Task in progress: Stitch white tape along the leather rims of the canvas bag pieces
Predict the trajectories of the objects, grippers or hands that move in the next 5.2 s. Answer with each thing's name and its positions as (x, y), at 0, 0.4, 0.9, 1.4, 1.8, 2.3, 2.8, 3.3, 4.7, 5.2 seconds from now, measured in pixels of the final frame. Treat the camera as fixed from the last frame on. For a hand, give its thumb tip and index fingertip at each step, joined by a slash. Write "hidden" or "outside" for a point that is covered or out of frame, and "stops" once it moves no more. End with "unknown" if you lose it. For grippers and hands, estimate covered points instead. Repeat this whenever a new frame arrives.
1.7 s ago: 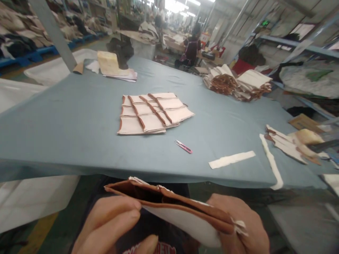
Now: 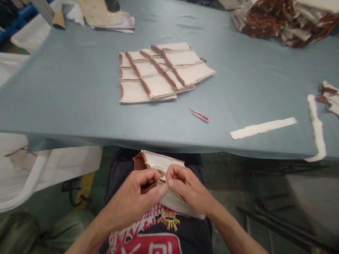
canvas bag piece with brown leather rim: (164, 173) (165, 172) (165, 170) (165, 169) (162, 171) (157, 173) (154, 183) (156, 186) (162, 164) (179, 155)
left hand: (168, 183)/(163, 196) (168, 180)/(160, 196) (157, 178)/(156, 192) (155, 171)/(156, 181) (155, 168)/(153, 184) (143, 162)/(146, 175) (148, 180)/(147, 194) (149, 181)/(143, 201) unknown
right hand: (161, 181)/(171, 186) (164, 178)/(171, 186) (160, 181)/(165, 188) (155, 176)/(160, 183) (158, 177)/(165, 183) (150, 181)/(155, 186) (147, 180)/(141, 168) (151, 169)/(155, 180) (163, 179)/(173, 184) (190, 165)/(198, 167)

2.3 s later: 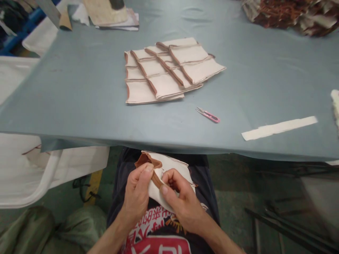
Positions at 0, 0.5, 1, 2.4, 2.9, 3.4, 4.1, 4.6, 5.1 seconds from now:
canvas bag piece with brown leather rim: (165, 176) (165, 190) (167, 193) (171, 167) (189, 158) (211, 153) (218, 154) (215, 152) (208, 150)
left hand: (152, 165)/(155, 178) (159, 186)/(158, 201) (159, 187)/(154, 208) unknown
right hand: (160, 186)/(164, 191) (158, 189)/(151, 174) (161, 175)/(165, 186) (172, 183)/(182, 188) (200, 168)/(209, 170) (246, 130)/(250, 131) (254, 133)/(248, 135) (242, 135)/(249, 133) (251, 134)/(247, 137)

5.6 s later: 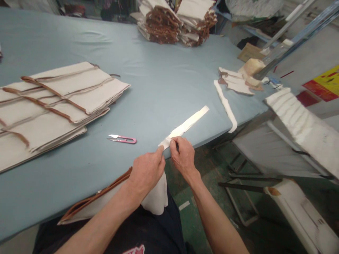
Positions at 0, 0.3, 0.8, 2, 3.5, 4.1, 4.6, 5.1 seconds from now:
canvas bag piece with brown leather rim: (122, 193) (121, 195) (143, 195) (155, 184) hidden outside outside outside
white tape strip: (185, 126) (186, 125) (187, 124) (193, 122) (130, 158) (124, 186) (114, 207) (114, 190)
left hand: (161, 157)/(162, 149) (161, 157)/(163, 144) stops
right hand: (173, 141)/(171, 144) (177, 137)/(173, 141) (169, 139)/(171, 140) (218, 95)/(222, 93) (52, 184)/(88, 175) (118, 208)/(124, 207) outside/(56, 251) (64, 221)/(76, 227)

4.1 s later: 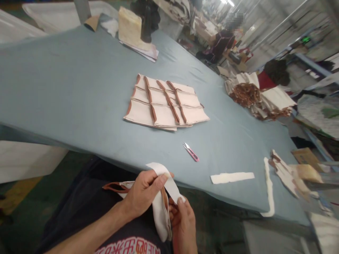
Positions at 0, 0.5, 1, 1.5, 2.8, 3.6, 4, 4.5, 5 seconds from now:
canvas bag piece with brown leather rim: (154, 203) (150, 197) (153, 209) (141, 212) (146, 201) (140, 203) (144, 203) (151, 206) (154, 204)
white tape strip: (167, 180) (173, 194) (178, 182) (150, 195) (158, 208) (152, 208) (154, 209) (158, 204) (161, 204)
left hand: (168, 175)/(173, 181) (179, 207)/(178, 219) (159, 208)/(156, 206) (138, 219)/(128, 228) (153, 195)/(146, 218) (149, 198)/(137, 223) (149, 200)/(136, 224) (153, 197)/(144, 220) (154, 191)/(147, 212)
right hand: (179, 196)/(173, 198) (180, 199)/(176, 197) (177, 181)/(168, 188) (151, 194)/(148, 204) (160, 202)/(160, 202) (155, 200)/(155, 200) (155, 201)/(154, 206) (160, 198)/(158, 205) (165, 196)/(161, 201)

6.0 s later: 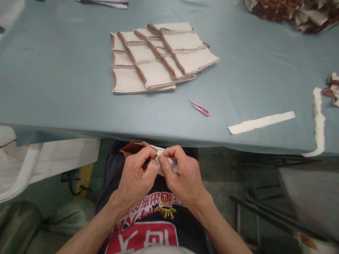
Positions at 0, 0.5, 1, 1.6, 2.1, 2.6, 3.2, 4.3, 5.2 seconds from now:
canvas bag piece with brown leather rim: (151, 154) (143, 157) (149, 160) (149, 163) (145, 162) (151, 169) (153, 172) (167, 173) (153, 175)
white tape strip: (163, 162) (162, 170) (162, 175) (156, 165) (166, 183) (165, 190) (165, 189) (174, 184) (160, 195)
left hand: (155, 159)/(157, 168) (154, 166)/(155, 176) (150, 163)/(154, 172) (147, 151)/(145, 162) (154, 156)/(160, 163) (152, 165)/(150, 179) (153, 164)/(158, 168) (158, 168)/(167, 157) (154, 169)/(148, 179)
right hand: (161, 157)/(162, 159) (162, 155)/(165, 164) (158, 160)/(162, 164) (159, 175)/(164, 189) (188, 178)/(185, 168) (140, 185)/(150, 159) (153, 173)/(171, 173) (173, 165)/(175, 169) (160, 173)/(162, 180)

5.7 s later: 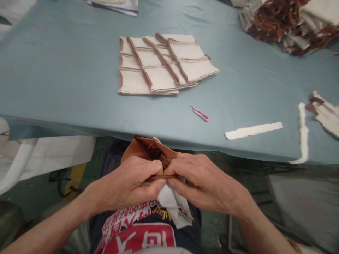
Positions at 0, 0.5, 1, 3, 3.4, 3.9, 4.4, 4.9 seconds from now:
canvas bag piece with brown leather rim: (160, 173) (158, 185) (161, 196) (154, 194) (145, 191) (148, 195) (161, 199) (159, 198)
white tape strip: (169, 201) (174, 213) (171, 227) (174, 219) (102, 219) (86, 203) hidden hidden
left hand: (160, 177)/(149, 188) (170, 192)/(148, 206) (172, 214)/(146, 213) (161, 229)/(146, 252) (114, 171)/(89, 195) (125, 163)/(129, 153) (171, 176)/(149, 174) (157, 159)/(149, 173)
right hand: (169, 178)/(170, 187) (166, 194)/(178, 187) (160, 201)/(173, 191) (185, 229)/(168, 199) (168, 169)/(170, 152) unknown

